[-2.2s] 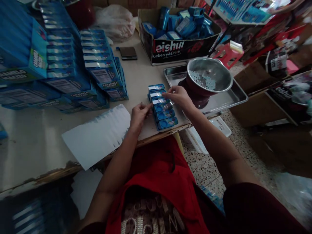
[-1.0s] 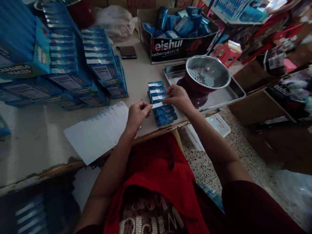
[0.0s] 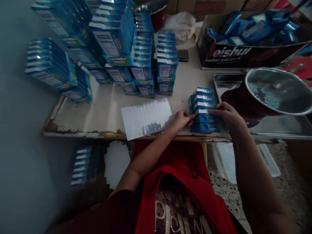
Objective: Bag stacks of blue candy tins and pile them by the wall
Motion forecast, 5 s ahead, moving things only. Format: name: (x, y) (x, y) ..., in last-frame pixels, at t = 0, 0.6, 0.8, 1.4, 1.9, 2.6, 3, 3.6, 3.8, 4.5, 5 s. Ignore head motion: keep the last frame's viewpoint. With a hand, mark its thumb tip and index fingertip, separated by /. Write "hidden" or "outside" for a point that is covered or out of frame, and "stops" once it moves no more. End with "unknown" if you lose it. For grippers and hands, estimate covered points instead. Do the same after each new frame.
silver sticker strip: hidden hidden hidden hidden hidden (157, 114) (190, 129) (205, 120) (204, 119) (202, 119) (207, 121)
silver sticker strip: hidden hidden hidden hidden hidden (171, 140) (201, 153) (216, 138) (214, 137) (214, 135) (220, 132)
left hand: (198, 113)/(189, 116) (129, 109)/(126, 110) (128, 108)/(125, 110) (126, 107)/(124, 111) (125, 106)/(122, 111) (139, 107)/(141, 107) (185, 125)/(180, 126) (201, 116)/(195, 120) (201, 116)/(194, 120) (199, 119)/(191, 123) (199, 126)/(192, 124)
right hand: (207, 110)/(218, 109) (140, 113)/(137, 105) (133, 110)/(130, 102) (132, 109)/(129, 103) (135, 116)/(133, 114) (165, 115)/(167, 119) (198, 129)/(197, 133) (210, 118)/(211, 122) (209, 118)/(210, 121) (206, 119)/(215, 120) (218, 110)/(223, 114)

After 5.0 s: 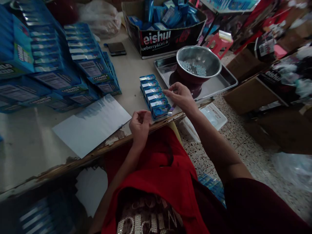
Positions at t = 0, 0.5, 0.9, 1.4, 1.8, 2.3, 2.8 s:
tray of blue candy tins: (154, 96) (154, 96) (154, 96) (154, 96) (154, 96) (154, 96) (135, 74)
silver sticker strip: (172, 109) (159, 113) (156, 110) (158, 112) (159, 112) (160, 110) (160, 110)
left hand: (152, 111)/(147, 112) (156, 116)/(152, 118) (152, 111)/(149, 114) (156, 113)/(151, 115) (157, 112)/(152, 117) (153, 114)/(144, 109) (114, 103)/(103, 97)
right hand: (162, 91)/(168, 93) (159, 106)/(167, 97) (162, 106)/(169, 99) (164, 108)/(169, 102) (162, 108)/(170, 101) (164, 114)/(165, 99) (146, 98)/(146, 86)

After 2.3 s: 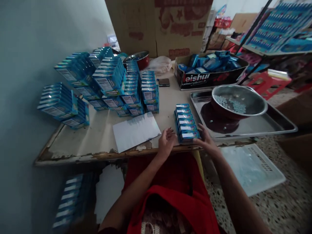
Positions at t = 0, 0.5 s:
tray of blue candy tins: (186, 124) (174, 102)
left hand: (180, 137)/(173, 130) (152, 120)/(146, 114)
right hand: (191, 139)/(194, 126) (176, 121)/(179, 112)

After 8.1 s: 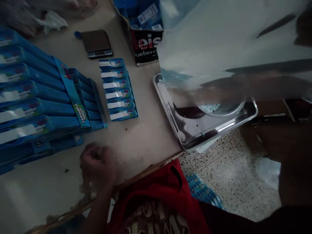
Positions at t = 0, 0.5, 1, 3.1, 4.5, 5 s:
tray of blue candy tins: (117, 90) (117, 90) (121, 124) (133, 204) stops
stack of clear plastic bags: hidden (235, 116) (164, 124) (157, 123) (145, 105) (140, 103)
left hand: (108, 149)/(94, 145) (143, 118)/(104, 115) (137, 148)/(94, 148) unknown

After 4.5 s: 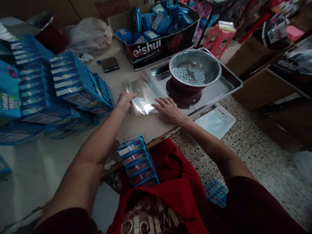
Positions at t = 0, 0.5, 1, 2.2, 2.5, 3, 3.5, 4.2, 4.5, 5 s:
tray of blue candy tins: (137, 162) (137, 162) (137, 162) (137, 162) (137, 162) (137, 162) (137, 162) (147, 170) (145, 172) (135, 148)
clear plastic bag: hidden (143, 100) (140, 102) (131, 124) (128, 129) (128, 128) (126, 127) (147, 160) (145, 166) (136, 143)
left hand: (140, 94)/(135, 94) (145, 111)/(140, 103) (137, 112)/(136, 114) (118, 143)/(117, 148) (116, 152)/(119, 156) (120, 160)/(119, 162) (123, 154)/(124, 157) (141, 187)/(146, 179) (147, 187)/(136, 170) (140, 167)/(139, 160)
right hand: (159, 112)/(153, 105) (155, 108)/(156, 106) (149, 113)/(150, 106) (144, 133)/(146, 135) (146, 140)/(144, 144) (146, 147)/(142, 148) (149, 151)/(145, 152) (175, 192)/(172, 189) (162, 191)/(155, 169) (152, 164)/(146, 150)

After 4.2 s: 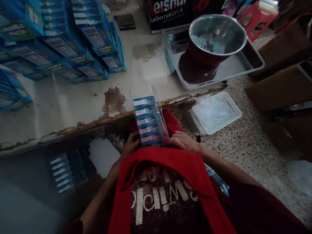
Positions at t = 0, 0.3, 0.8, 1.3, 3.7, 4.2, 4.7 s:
tray of blue candy tins: (148, 122) (147, 118) (141, 99) (140, 96) outside outside outside
clear plastic bag: (149, 116) (147, 115) (142, 98) (141, 97) outside outside outside
left hand: (139, 140)/(144, 136) (145, 137)/(137, 124) (141, 123)/(142, 117) (140, 122)/(142, 119) outside unknown
right hand: (169, 146)/(167, 144) (158, 141)/(155, 120) (153, 120)/(150, 105) (154, 119)/(151, 113) (106, 104)/(113, 105) (150, 85)/(151, 84) (165, 77)/(162, 78)

